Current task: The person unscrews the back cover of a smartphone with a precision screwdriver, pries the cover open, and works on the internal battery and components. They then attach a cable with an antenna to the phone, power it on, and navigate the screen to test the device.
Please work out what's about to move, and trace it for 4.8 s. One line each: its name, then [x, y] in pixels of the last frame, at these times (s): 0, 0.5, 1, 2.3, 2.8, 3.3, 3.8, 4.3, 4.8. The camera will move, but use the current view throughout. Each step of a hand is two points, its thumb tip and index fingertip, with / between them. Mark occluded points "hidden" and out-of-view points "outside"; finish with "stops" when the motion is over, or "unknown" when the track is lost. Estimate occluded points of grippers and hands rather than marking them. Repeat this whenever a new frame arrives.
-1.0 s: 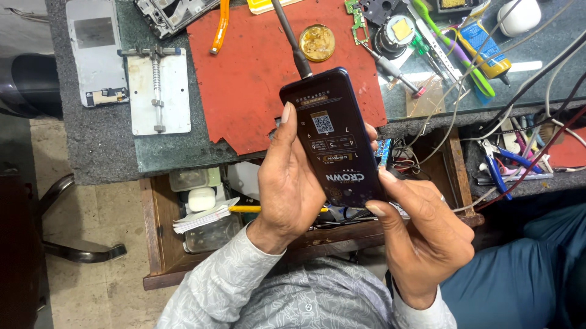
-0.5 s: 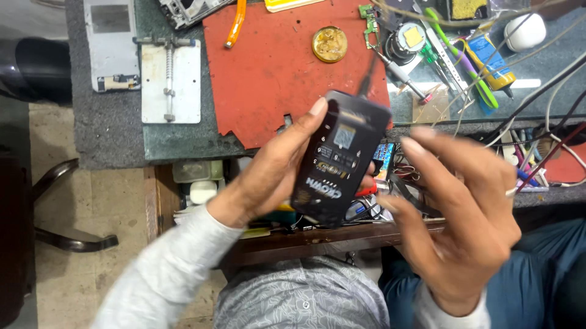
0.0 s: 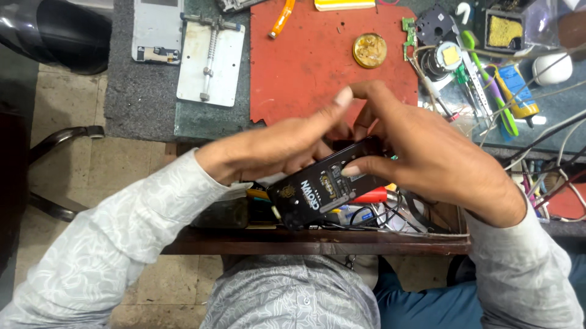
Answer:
black smartphone with CROWN screen film and attached cable: [325, 186] [346, 37] [328, 17] [331, 41] [328, 39] [331, 42] [328, 39] [326, 38] [322, 37]
left hand: [334, 91]/[362, 137] outside/[324, 2] [275, 11]/[364, 19] [275, 41]/[357, 47] [276, 41]/[356, 41] [277, 42]/[359, 41] [275, 42]/[354, 39] [273, 42]/[355, 39] [272, 36]/[348, 30]
right hand: [352, 168]/[352, 102] [376, 69]/[381, 58] [367, 63]/[362, 53] [358, 85]/[352, 83] [366, 86]/[376, 71] [299, 129]/[320, 62] [319, 123]/[347, 53] [313, 129]/[332, 65] [353, 102]/[378, 62]

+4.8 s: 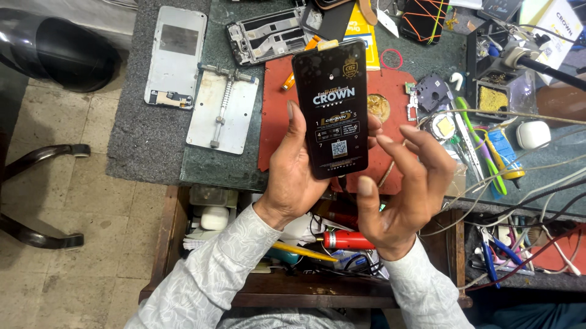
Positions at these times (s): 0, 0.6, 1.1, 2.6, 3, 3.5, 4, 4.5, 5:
right hand: [361, 174]/[386, 139] [350, 172]/[368, 139] [348, 177]/[375, 134] [347, 181]/[374, 117] [339, 191]/[370, 123] [350, 185]/[391, 125] [358, 172]/[385, 121] [358, 173]/[382, 121] [361, 169]/[388, 122]

